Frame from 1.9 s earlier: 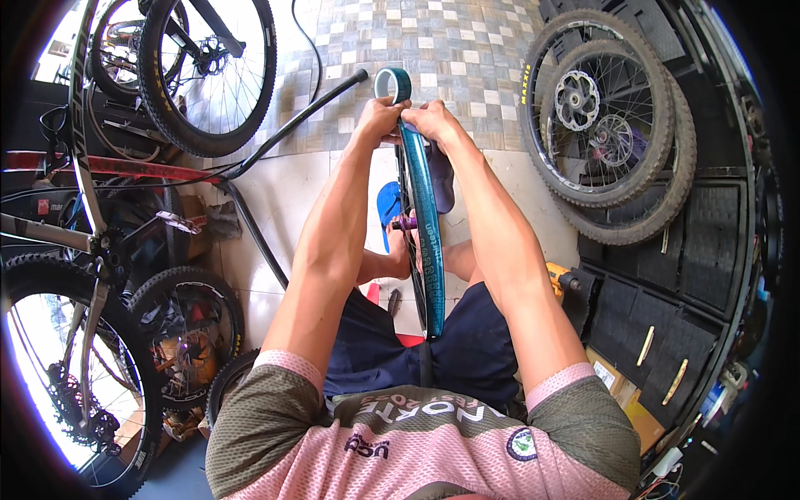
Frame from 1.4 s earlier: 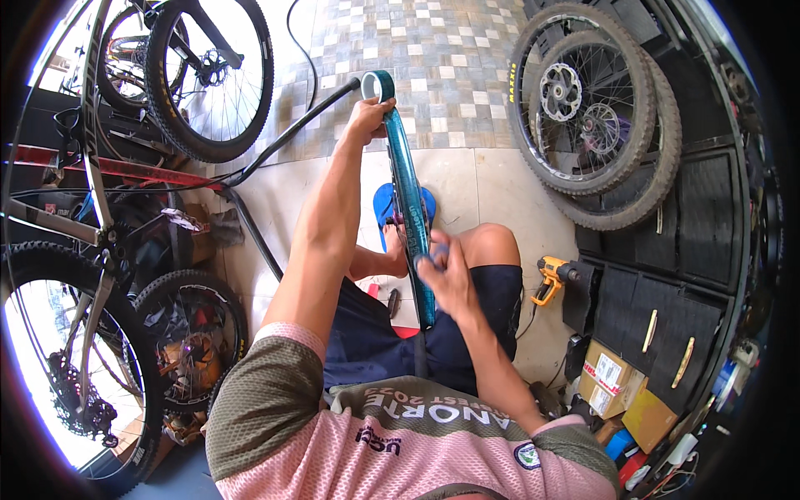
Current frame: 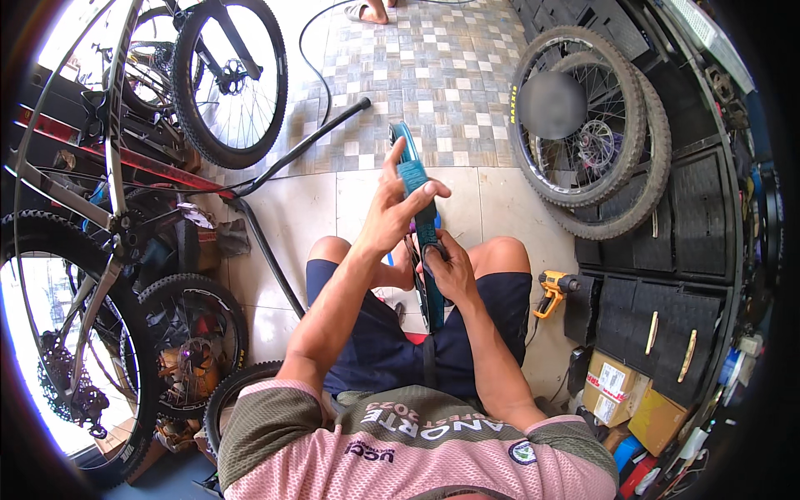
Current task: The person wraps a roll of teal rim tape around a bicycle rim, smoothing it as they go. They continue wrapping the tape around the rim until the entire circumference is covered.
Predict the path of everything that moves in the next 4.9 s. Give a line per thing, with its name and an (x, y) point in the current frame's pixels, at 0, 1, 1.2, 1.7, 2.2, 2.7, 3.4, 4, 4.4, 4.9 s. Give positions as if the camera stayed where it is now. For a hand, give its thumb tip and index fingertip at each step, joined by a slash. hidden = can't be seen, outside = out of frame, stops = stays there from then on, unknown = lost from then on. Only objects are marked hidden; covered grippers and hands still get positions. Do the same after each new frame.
roll of teal rim tape: (414, 182) (399, 66) (400, 72) (402, 85) (400, 96) (400, 102) (400, 104) (401, 104) (404, 105) (419, 109)
blue-grey cloth: (432, 252) (435, 256) (435, 256) (436, 257) (436, 257) (436, 256) (445, 263) (439, 180) (449, 255) (453, 266)
left hand: (428, 187)/(428, 168) (414, 91)/(416, 83) (414, 97)/(415, 87) (415, 109)/(416, 98) (414, 118)/(414, 109) (415, 123)/(414, 114) (414, 119)/(409, 128) (413, 121)/(410, 126) (418, 119)/(415, 125) (430, 131)/(418, 126)
right hand: (428, 248)/(421, 238) (429, 252)/(425, 240) (429, 252)/(426, 241) (429, 250)/(427, 240) (428, 252)/(427, 239) (428, 250)/(427, 237) (433, 259)/(446, 223) (407, 132)/(435, 128) (434, 255)/(456, 223) (441, 264)/(458, 237)

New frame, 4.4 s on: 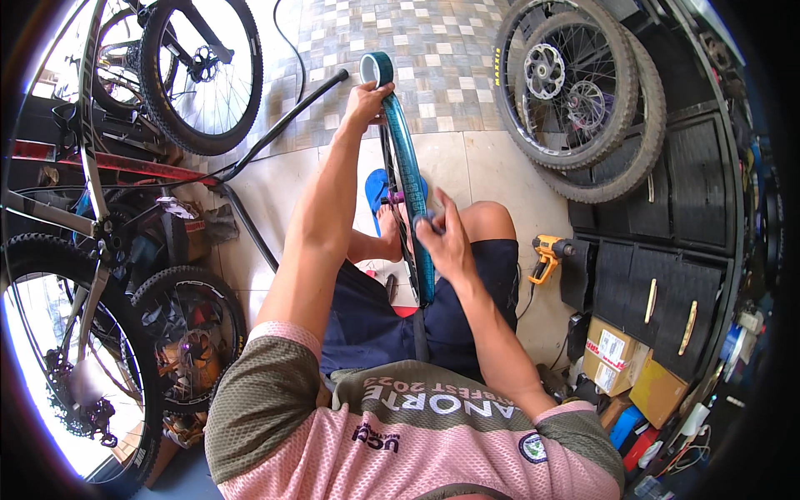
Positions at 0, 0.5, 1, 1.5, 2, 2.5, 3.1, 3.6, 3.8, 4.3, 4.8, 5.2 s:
roll of teal rim tape: (376, 70) (392, 73) (387, 134) (382, 179) (386, 144) (366, 47) (360, 37) (360, 54) (360, 58) (360, 67) stops
blue-grey cloth: (432, 222) (438, 234) (415, 195) (406, 226) (409, 222) (411, 221) (414, 223) (412, 224) stops
left hand: (391, 84)/(390, 90) (405, 95)/(392, 91) (404, 166)/(401, 152) (405, 209)/(402, 190) (391, 135)/(401, 128) (372, 38)/(378, 38) (380, 56)/(375, 43) (380, 72)/(375, 60) (380, 76)/(375, 64) (379, 84)/(375, 72) (381, 88)/(375, 78) (376, 87)/(368, 86)
right hand: (415, 223)/(437, 189) (424, 232)/(441, 203) (408, 195)/(405, 188) (404, 220)/(400, 219) (403, 218)/(396, 215) (406, 218)/(396, 213) (408, 217)/(402, 223) (406, 218)/(401, 225) (405, 219)/(401, 226) (403, 218)/(400, 224) (402, 220)/(400, 223) (402, 222)/(396, 218)

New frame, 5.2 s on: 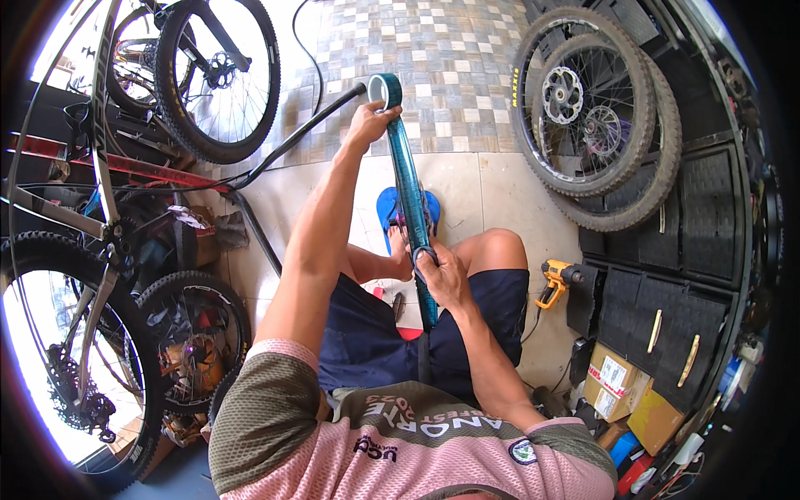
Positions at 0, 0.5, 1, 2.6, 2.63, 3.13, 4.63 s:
roll of teal rim tape: (385, 92) (390, 96) (392, 95) (398, 178) (393, 166) (372, 56) (380, 80)
blue-grey cloth: (424, 255) (442, 227) (437, 188) (421, 249) stops
left hand: (403, 111)/(395, 109) (406, 112)/(400, 113) (408, 111)/(395, 110) (409, 179)/(418, 174) (406, 165)/(417, 163) (376, 37)/(388, 46) (400, 93)/(389, 88)
right hand: (419, 251)/(413, 245) (412, 176)/(436, 153) (408, 147)/(431, 136) (417, 247)/(411, 241) (417, 246)/(410, 241) (417, 241)/(409, 232) (418, 244)/(413, 234)

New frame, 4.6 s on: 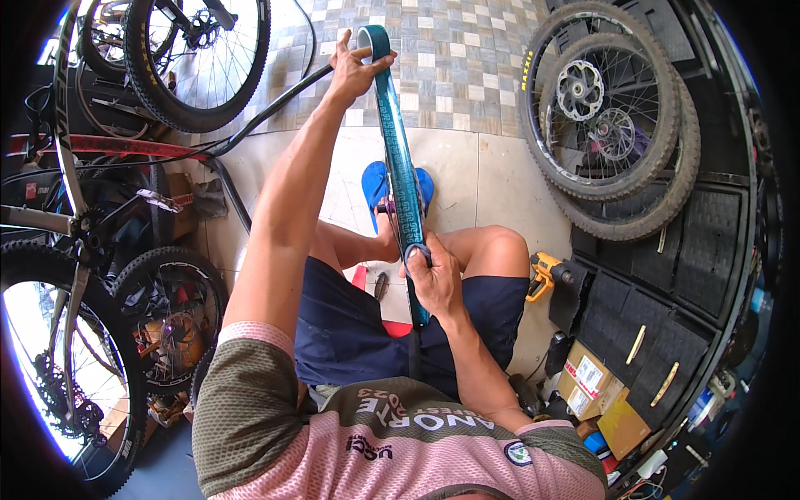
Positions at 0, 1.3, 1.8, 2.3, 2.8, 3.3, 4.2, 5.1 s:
roll of teal rim tape: (374, 45) (371, 65) (373, 64) (375, 64) (372, 66) (413, 114) (415, 194) outside
bicycle wheel with teal-taped rim and purple hub: (402, 206) (403, 207) (402, 208) (406, 205) (403, 210) (415, 219) (412, 224) (411, 210)
blue-grey cloth: (416, 255) (415, 253) (429, 244) (426, 146) (440, 256) (433, 232) (419, 257) (422, 261)
left hand: (397, 62)/(383, 54) (396, 81)/(376, 73) (394, 80)/(389, 88) (389, 82)/(389, 85) (391, 80)/(386, 87) (428, 150)/(419, 134) (438, 213)/(438, 198) (428, 27)/(425, 17)
right hand: (410, 247)/(405, 231) (408, 246)/(406, 226) (414, 238)/(426, 201) (384, 90)/(387, 95) (411, 266)/(429, 235) (417, 235)/(438, 206) (415, 252)/(410, 236) (416, 257)/(414, 239)

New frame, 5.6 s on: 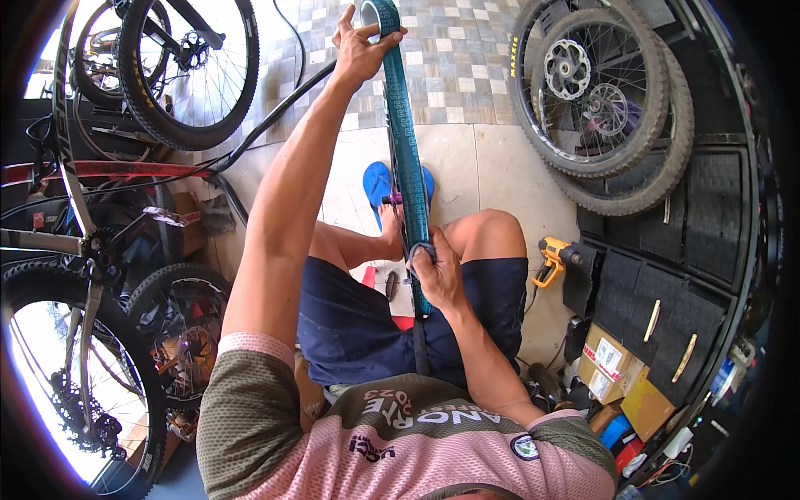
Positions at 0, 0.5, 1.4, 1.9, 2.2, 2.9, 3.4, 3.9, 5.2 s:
roll of teal rim tape: (381, 18) (380, 33) (381, 57) (378, 59) (378, 60) (393, 61) (370, 62) (412, 107) (425, 135)
bicycle wheel with teal-taped rim and purple hub: (406, 200) (405, 196) (409, 197) (409, 200) (407, 199) (414, 198) (399, 205) (425, 214) (419, 216)
blue-grey cloth: (421, 254) (421, 254) (421, 255) (423, 258) (427, 257) (437, 151) (436, 271) (446, 207) (431, 235)
left hand: (399, 40)/(395, 29) (404, 52)/(395, 43) (404, 71)/(393, 65) (399, 72)/(381, 68) (399, 77)/(396, 84) (401, 78)/(400, 82) (388, 77)/(387, 83) (430, 142)/(418, 127) (437, 118)/(449, 127)
right hand: (415, 247)/(413, 234) (415, 247)/(413, 232) (415, 250)/(414, 230) (416, 255)/(416, 226) (415, 257)/(432, 202) (393, 95)/(422, 81) (413, 299)/(440, 258) (432, 201)/(460, 168) (425, 229)/(422, 227)

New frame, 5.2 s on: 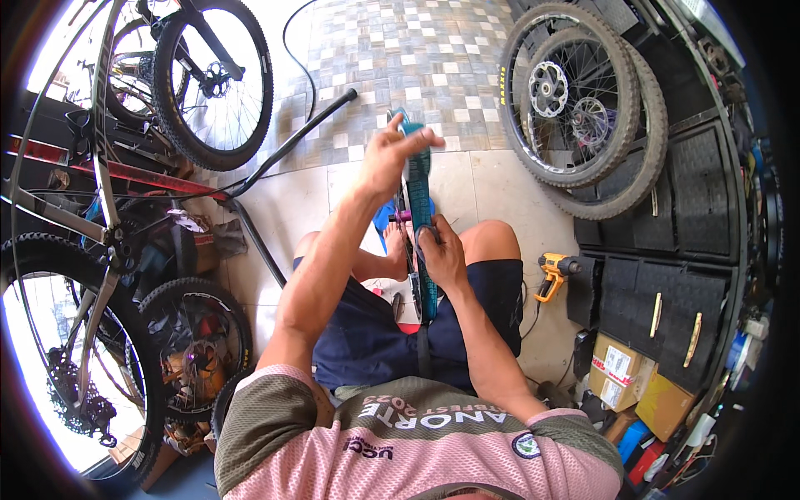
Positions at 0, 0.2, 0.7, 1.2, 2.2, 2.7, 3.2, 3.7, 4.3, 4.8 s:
roll of teal rim tape: (415, 144) (402, 91) (391, 20) (387, 39) (385, 71) (384, 84) (387, 91) stops
bicycle wheel with teal-taped rim and purple hub: (415, 219) (413, 215) (412, 208) (409, 203) (409, 199) (410, 200) (412, 200) (419, 212) stops
blue-grey cloth: (426, 235) (425, 236) (428, 242) (426, 247) (425, 247) (425, 248) (425, 246) (436, 201) (436, 162) (444, 273)
left hand: (423, 128)/(434, 138) (404, 62)/(416, 74) (405, 37)/(405, 32) (404, 55)/(399, 47) (403, 84)/(397, 77) (402, 96)/(397, 89) (404, 101)/(392, 99) (408, 101)/(405, 112) stops
right hand: (421, 229)/(418, 229) (419, 229)/(416, 229) (421, 236)/(420, 236) (419, 240)/(420, 238) (419, 239)/(420, 240) (419, 241)/(420, 240) (418, 240)/(419, 237) (423, 198)/(445, 167) (408, 124)/(424, 118) (428, 289)/(448, 253)

